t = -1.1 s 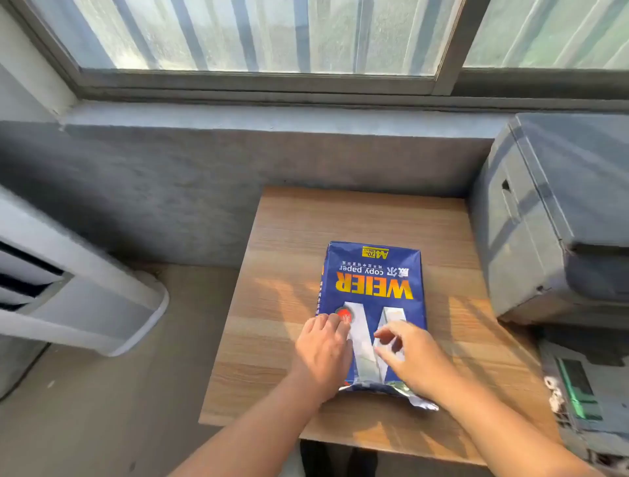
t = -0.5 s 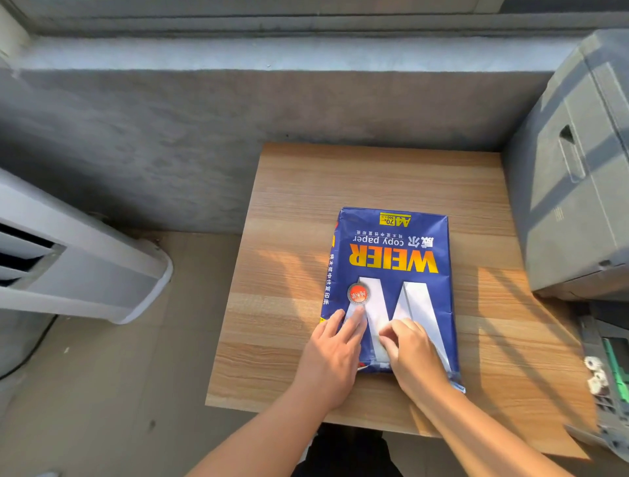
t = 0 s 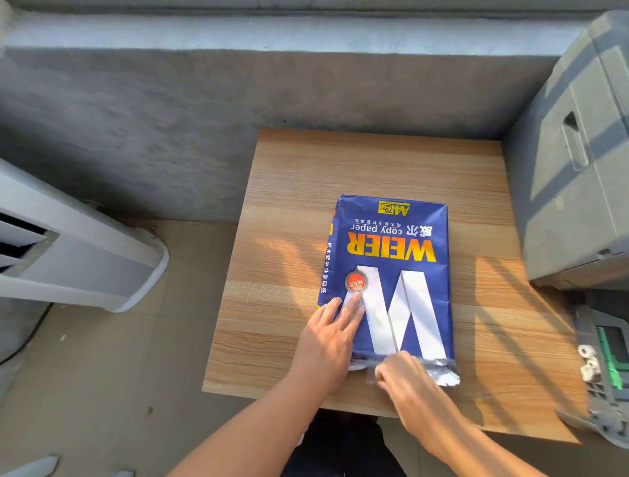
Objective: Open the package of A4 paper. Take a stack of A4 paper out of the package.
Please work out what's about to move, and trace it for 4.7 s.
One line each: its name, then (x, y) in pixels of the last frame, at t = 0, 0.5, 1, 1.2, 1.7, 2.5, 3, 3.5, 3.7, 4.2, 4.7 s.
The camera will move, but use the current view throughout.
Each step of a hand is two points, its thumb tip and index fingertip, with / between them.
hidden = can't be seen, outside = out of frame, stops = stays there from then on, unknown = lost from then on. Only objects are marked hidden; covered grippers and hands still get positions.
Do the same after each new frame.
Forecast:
blue WEIER A4 paper package: (388, 280) (390, 285) (390, 285) (391, 286) (389, 286) (392, 287) (392, 293) stops
stack of white A4 paper: hidden hidden hidden hidden hidden (392, 386) (386, 392) (385, 423) (385, 437) outside outside
left hand: (349, 336)/(357, 306) (349, 332)/(357, 308) (345, 339)/(354, 314) (347, 339)/(351, 318) (345, 342)/(351, 315) (333, 334)/(340, 306) (315, 380)/(315, 360) (328, 403)/(322, 365) (325, 433)/(330, 390) outside outside
right hand: (382, 380)/(384, 386) (404, 383)/(403, 381) (431, 372)/(447, 360) (432, 366)/(440, 362) (433, 367)/(435, 370) (441, 414)/(440, 393) (435, 406)/(446, 371) (421, 433)/(421, 417) (430, 433)/(434, 394) outside outside

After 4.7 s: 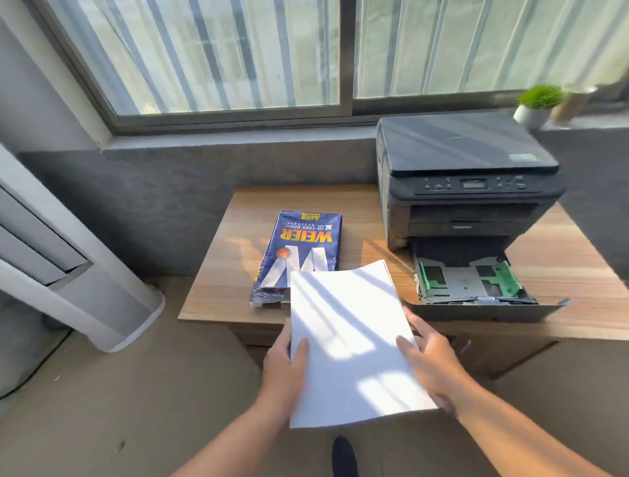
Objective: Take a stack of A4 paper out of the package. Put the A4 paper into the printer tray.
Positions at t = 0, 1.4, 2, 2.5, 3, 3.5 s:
stack of white A4 paper: (354, 341) (478, 294) (466, 264) stops
left hand: (306, 342)/(302, 315) (442, 282)/(423, 278) (439, 282)/(424, 279) (430, 266)/(424, 261) (434, 264)/(424, 259) (458, 270)/(454, 267)
right hand: (399, 339)/(398, 308) (517, 294)/(514, 284) (493, 251)/(495, 241) (506, 270)/(509, 273) (508, 272)/(507, 278) (522, 277)/(526, 286)

